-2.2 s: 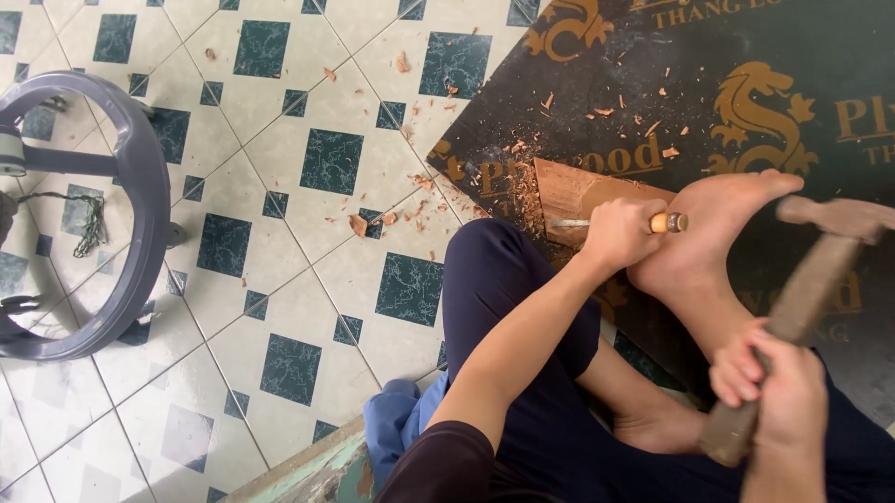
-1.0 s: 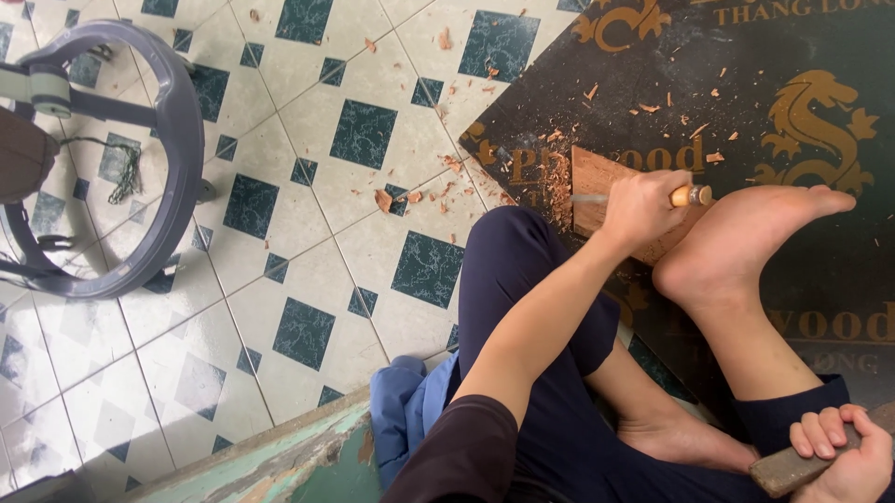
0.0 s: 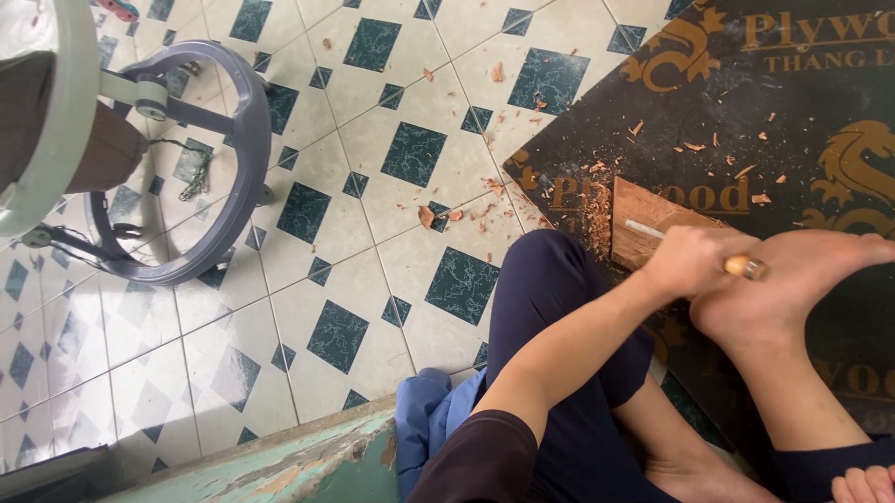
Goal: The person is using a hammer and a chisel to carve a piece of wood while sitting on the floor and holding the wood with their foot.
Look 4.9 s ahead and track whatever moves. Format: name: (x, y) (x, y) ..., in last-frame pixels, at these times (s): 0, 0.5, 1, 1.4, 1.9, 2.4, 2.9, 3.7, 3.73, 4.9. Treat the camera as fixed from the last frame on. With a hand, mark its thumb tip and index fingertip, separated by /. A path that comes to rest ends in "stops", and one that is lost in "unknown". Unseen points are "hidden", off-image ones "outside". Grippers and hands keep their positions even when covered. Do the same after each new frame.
wooden-handled chisel: (695, 249) (722, 265) (710, 258) (722, 266) (712, 260) (712, 261) (711, 259) (699, 253) (702, 252) (660, 262)
left hand: (751, 259)/(743, 262) (768, 280)/(760, 285) (762, 274)/(742, 272) (773, 290)/(752, 290) (757, 276)/(741, 277) (751, 276)/(739, 276) (753, 281)/(730, 276) (733, 265)/(754, 271) (735, 267)/(745, 272) (702, 275)/(688, 274)
right hand: (766, 272)/(828, 271) (850, 266)/outside outside outside/(891, 473) outside/(894, 476) outside/(894, 481) outside/(892, 477) outside/(894, 477) outside/(894, 477) (854, 422)/(855, 440)

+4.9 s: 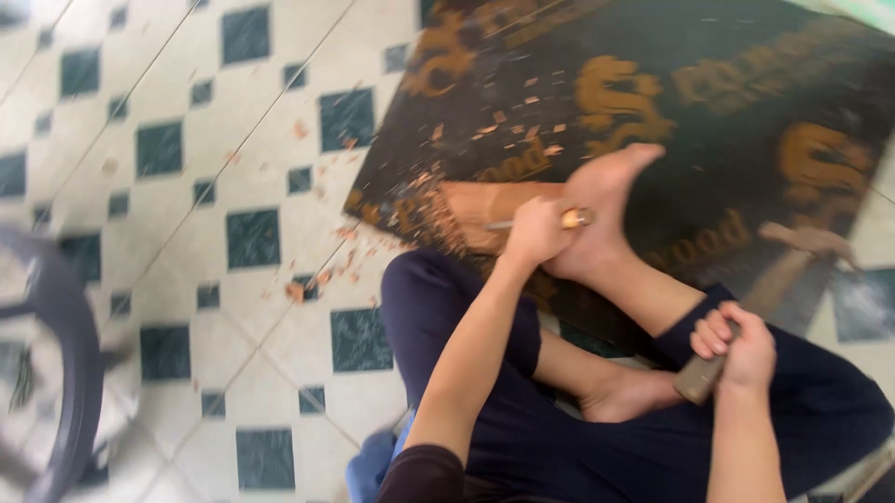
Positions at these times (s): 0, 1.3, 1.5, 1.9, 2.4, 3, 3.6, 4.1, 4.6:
wooden-handled chisel: (540, 222) (590, 208) (588, 204) (601, 212) (590, 209) (604, 213) (602, 215) (603, 207) (578, 204)
claw hammer with wooden handle: (757, 310) (788, 340) (788, 341) (781, 343) (753, 369) (775, 345) (773, 349) (779, 337) (777, 344)
left hand: (578, 223)/(566, 226) (634, 217)/(608, 222) (634, 213)/(613, 213) (638, 228)/(629, 228) (638, 218)/(611, 224) (636, 226)/(635, 231) (639, 232)/(649, 226) (635, 226)/(634, 219) (613, 211)/(602, 215)
right hand: (726, 308)/(730, 323) (765, 332)/(762, 344) (774, 333)/(769, 340) (765, 331)/(762, 338) stops

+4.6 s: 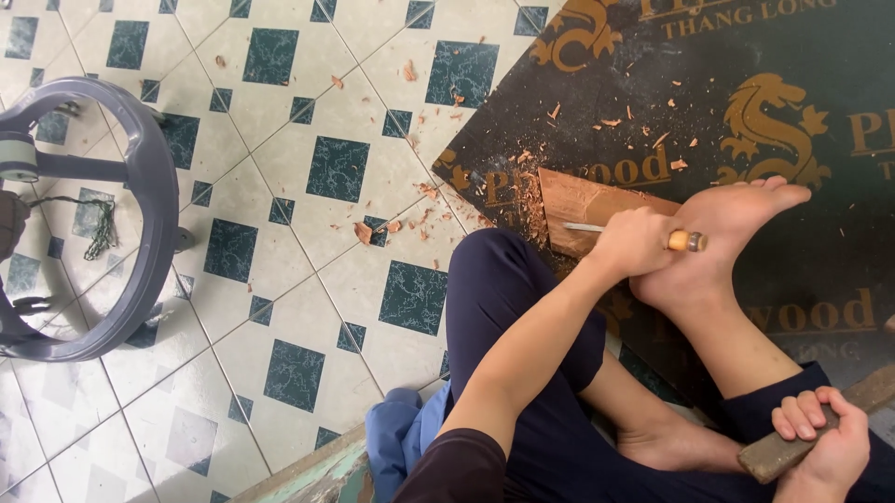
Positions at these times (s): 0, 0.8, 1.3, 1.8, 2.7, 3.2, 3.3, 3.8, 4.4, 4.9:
wooden-handled chisel: (636, 235) (631, 224) (671, 225) (650, 222) (657, 256) (653, 244) (646, 238) (643, 237) stops
claw hammer with wooden handle: (839, 415) (821, 433) hidden hidden (846, 407) (793, 386) (766, 375) (722, 365) (730, 356) (727, 358)
left hand: (674, 247)/(660, 249) (671, 223)/(655, 233) (709, 224)/(704, 223) (678, 228)/(660, 230) (702, 271)/(704, 275) (708, 255)/(678, 259) (688, 247)/(673, 252) (684, 249)/(668, 253) stops

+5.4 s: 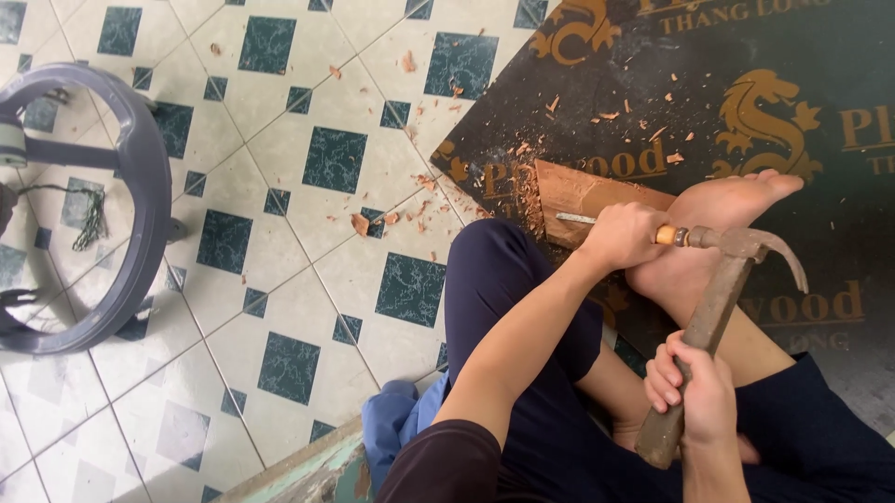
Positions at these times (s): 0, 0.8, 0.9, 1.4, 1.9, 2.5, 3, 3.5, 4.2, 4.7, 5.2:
wooden-handled chisel: (624, 228) (608, 220) (613, 220) (636, 225) (631, 228) (631, 228) (620, 220) (618, 220) (612, 223) (605, 220) (602, 209)
claw hammer with wooden handle: (701, 340) (690, 338) (701, 332) (737, 351) (730, 353) (740, 350) (721, 339) (708, 334) (699, 333) (694, 330) (824, 360)
left hand: (665, 236)/(650, 242) (643, 230)/(636, 234) (644, 231)/(638, 234) (672, 232)/(662, 237) (675, 240)/(655, 244) (675, 241)/(660, 243) (651, 228)/(647, 231) (648, 228)/(639, 233) (651, 233)/(641, 238) (639, 231)/(635, 234) (644, 214)/(633, 217)
right hand: (671, 343)/(680, 362) (662, 341)/(664, 354) (668, 338)/(671, 354) (704, 356)/(706, 369) (695, 357)/(696, 361) (703, 350)/(705, 364) (688, 339)/(692, 356) (675, 337)/(679, 356) (670, 335)/(674, 351) (665, 333)/(669, 347) (804, 358)/(798, 365)

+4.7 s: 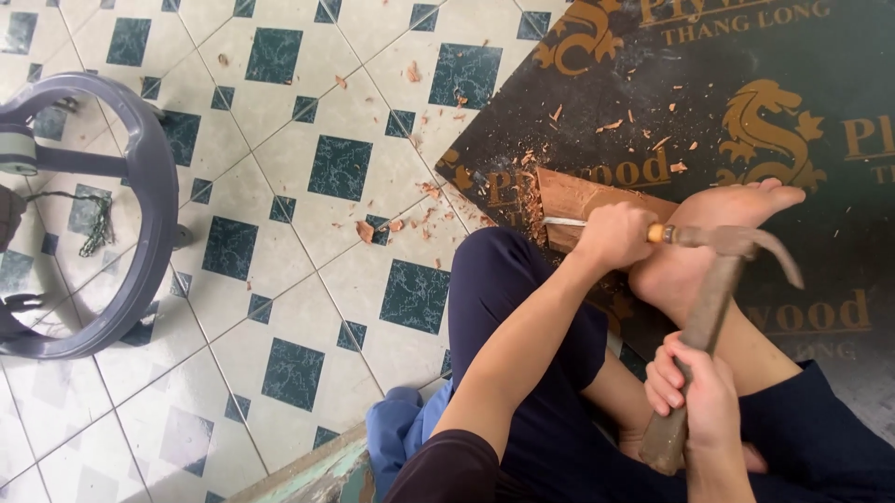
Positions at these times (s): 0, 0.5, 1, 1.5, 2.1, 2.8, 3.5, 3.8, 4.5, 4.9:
wooden-handled chisel: (610, 228) (607, 216) (624, 229) (636, 222) (633, 220) (631, 220) (620, 218) (625, 224) (622, 220) (621, 218)
claw hammer with wooden handle: (699, 340) (829, 371) (819, 367) (815, 367) (793, 354) (736, 334) (741, 342) (720, 335) (716, 342) (730, 341)
left hand: (644, 239)/(639, 242) (649, 222)/(638, 224) (665, 237)/(656, 244) (677, 229)/(670, 236) (669, 223)/(669, 226) (674, 230)/(664, 233) (658, 225)/(646, 231) (667, 231)/(653, 237) (658, 228)/(648, 233) (654, 226)/(645, 230)
right hand: (671, 343)/(675, 357) (809, 369)/(803, 375) (796, 364)/(793, 371) (791, 362)/(788, 366) (764, 356)/(752, 371) (707, 339)/(711, 358) (699, 348)/(704, 367) (684, 336)/(687, 357) (682, 345)/(693, 366) (688, 345)/(696, 364)

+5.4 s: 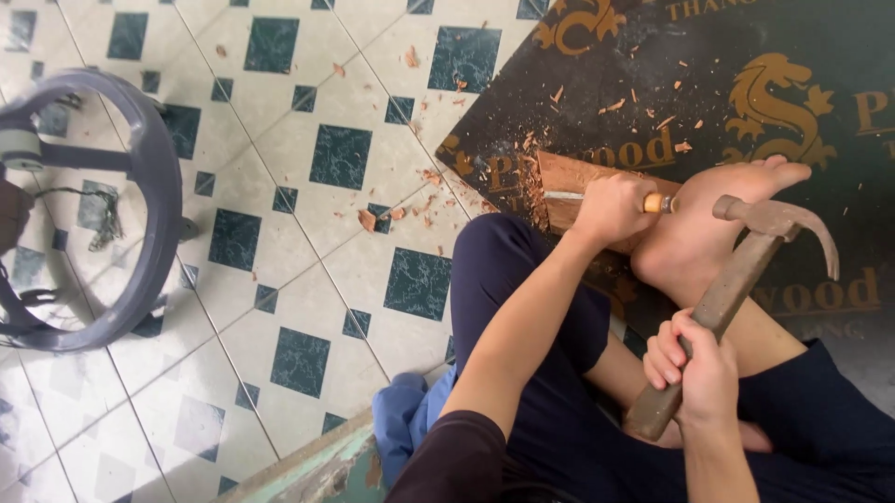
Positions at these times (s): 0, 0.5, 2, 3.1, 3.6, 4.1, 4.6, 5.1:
wooden-handled chisel: (611, 200) (614, 196) (608, 206) (614, 205) (603, 178) (624, 186) (616, 184) (609, 184)
claw hammer with wooden handle: (715, 314) (729, 310) (694, 315) (708, 318) (736, 288) (736, 291) (712, 285) (701, 286)
left hand: (649, 208)/(637, 211) (653, 200)/(644, 207) (648, 218)/(642, 219) (654, 213)/(642, 218) (638, 175)/(619, 184) (669, 187)/(646, 199) (653, 197)/(643, 196) (643, 199)/(637, 194)
right hand: (672, 323)/(685, 342) (697, 316)/(699, 334) (658, 317)/(676, 348) (675, 317)/(693, 355) (702, 297)/(716, 325) (693, 301)/(707, 321) (673, 285)/(677, 315) (665, 287)/(668, 311)

